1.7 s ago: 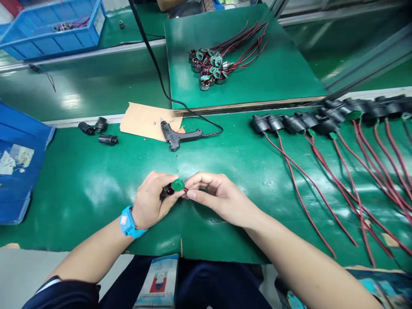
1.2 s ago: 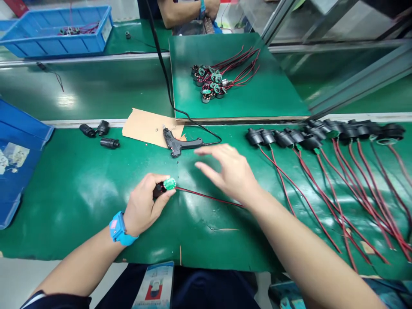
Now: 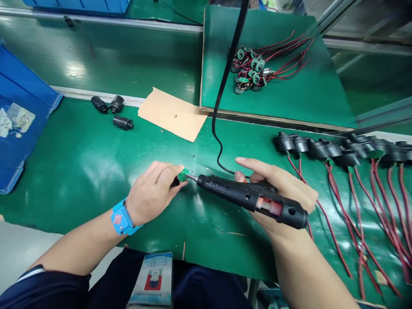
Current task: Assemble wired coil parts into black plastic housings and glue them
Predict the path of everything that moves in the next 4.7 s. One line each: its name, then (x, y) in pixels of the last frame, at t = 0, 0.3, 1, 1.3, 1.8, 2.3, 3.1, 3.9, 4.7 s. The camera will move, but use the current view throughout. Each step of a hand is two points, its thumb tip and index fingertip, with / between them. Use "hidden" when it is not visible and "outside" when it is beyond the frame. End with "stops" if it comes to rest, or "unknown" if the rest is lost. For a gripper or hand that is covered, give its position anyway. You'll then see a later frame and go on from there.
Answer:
black hot glue gun: (248, 197) (245, 197) (224, 179) (196, 130) stops
black housing with wired coil and green board: (179, 178) (179, 178) (179, 180) (178, 178) (184, 186) (187, 186) (191, 183) (182, 188) (182, 190)
left hand: (185, 182)/(185, 169) (186, 181)/(186, 169) (188, 184)/(185, 170) (187, 184)/(183, 171) (191, 194)/(194, 176) (193, 196)/(197, 169) (193, 194)/(198, 177) (187, 188)/(194, 182) (187, 190)/(189, 180)
right hand: (240, 172)/(234, 162) (241, 175)/(230, 164) (230, 167)/(231, 152) (205, 141)/(205, 124) (200, 186)/(192, 179) (213, 188)/(207, 186) (213, 198)/(199, 191) (197, 196)/(196, 197) (212, 201)/(206, 203)

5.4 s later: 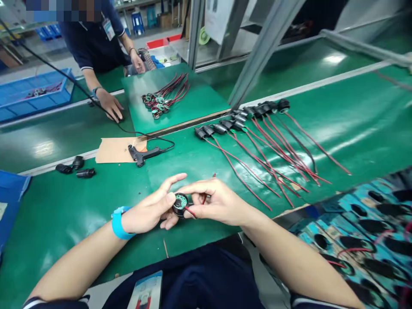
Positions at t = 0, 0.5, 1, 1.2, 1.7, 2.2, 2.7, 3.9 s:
black housing with wired coil and green board: (180, 203) (234, 190) (278, 201) (287, 208) (281, 205) (263, 200) (220, 203) (221, 209)
left hand: (173, 188)/(184, 176) (262, 228)/(236, 225) (216, 145)/(213, 147) (296, 226)/(314, 216) (265, 171)/(262, 194) (289, 226)/(292, 191) (243, 229)/(235, 194) (217, 203)/(231, 204)
right hand: (182, 214)/(171, 196) (239, 202)/(237, 180) (290, 215)/(282, 190) (294, 225)/(285, 196) (304, 223)/(284, 196) (307, 211)/(272, 190) (276, 249)/(263, 215) (327, 293)/(314, 290)

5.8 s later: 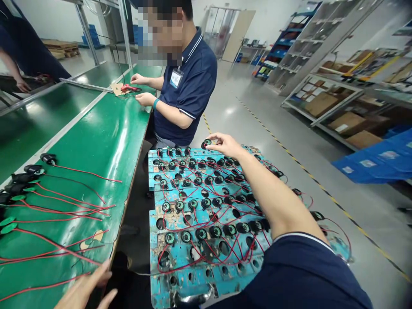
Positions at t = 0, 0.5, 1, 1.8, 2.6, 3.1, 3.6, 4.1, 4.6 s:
black housing with wired coil and green board: (207, 144) (198, 151) (194, 152) hidden hidden hidden hidden hidden hidden
right hand: (204, 147)/(206, 142) (196, 149)/(196, 148) (198, 141)/(200, 142) outside unknown

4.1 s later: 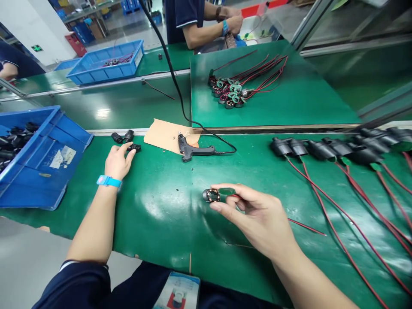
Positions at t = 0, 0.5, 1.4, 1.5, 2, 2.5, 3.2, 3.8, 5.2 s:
wired coil with green board: (212, 196) (213, 193) (219, 192) (205, 199) (199, 199) (199, 199) (203, 196) (205, 196) (181, 191)
black plastic housing: (133, 149) (164, 171) (189, 199) (187, 200) (193, 198) (195, 199) (198, 198) (198, 199) (172, 194)
left hand: (134, 150)/(133, 143) (172, 180)/(167, 166) (205, 209)/(192, 194) (205, 208)/(190, 196) (198, 208)/(199, 193) (203, 211)/(200, 195) (202, 206)/(199, 195) (198, 205)/(199, 198) (186, 197)/(182, 185)
right hand: (212, 202)/(210, 190) (212, 200)/(212, 185) (214, 200)/(216, 185) (204, 205)/(205, 190) (199, 206)/(199, 191) (218, 198)/(210, 194) (212, 204)/(202, 186) (201, 204)/(198, 183) (207, 157)/(197, 144)

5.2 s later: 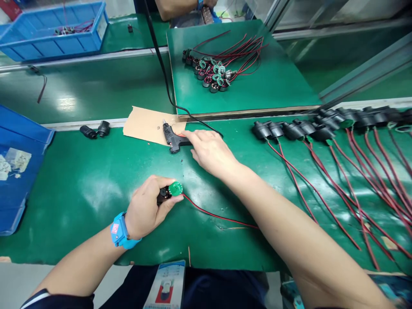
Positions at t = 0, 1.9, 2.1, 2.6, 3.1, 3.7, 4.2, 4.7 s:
black hot glue gun: (175, 140) (234, 204) (213, 165) (178, 141) stops
black plastic housing: (165, 194) (170, 193) (169, 194) (165, 195) (173, 190) (176, 190) (174, 187) (173, 188)
left hand: (182, 196)/(175, 183) (181, 192)/(176, 183) (183, 195)/(175, 182) (180, 195)/(172, 182) (177, 197)/(181, 166) (184, 197)/(186, 178) (180, 191)/(186, 185) (180, 190)/(183, 181)
right hand: (195, 146)/(184, 133) (235, 184)/(228, 170) (213, 166)/(217, 150) (188, 166)/(179, 154) (196, 186)/(191, 185) (201, 199)/(187, 191) (196, 202)/(184, 194) (187, 199)/(186, 195)

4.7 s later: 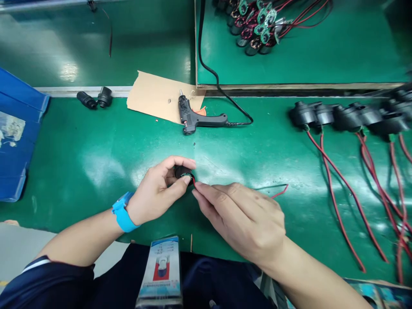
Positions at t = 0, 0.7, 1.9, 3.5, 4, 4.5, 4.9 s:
wired coil with green board: (186, 176) (184, 184) outside outside outside hidden hidden
black plastic housing: (183, 175) (182, 185) outside outside outside hidden hidden
left hand: (190, 178)/(195, 167) (190, 187)/(187, 164) (262, 233)/(246, 224) unknown
right hand: (199, 189)/(198, 185) (200, 195)/(205, 192) unknown

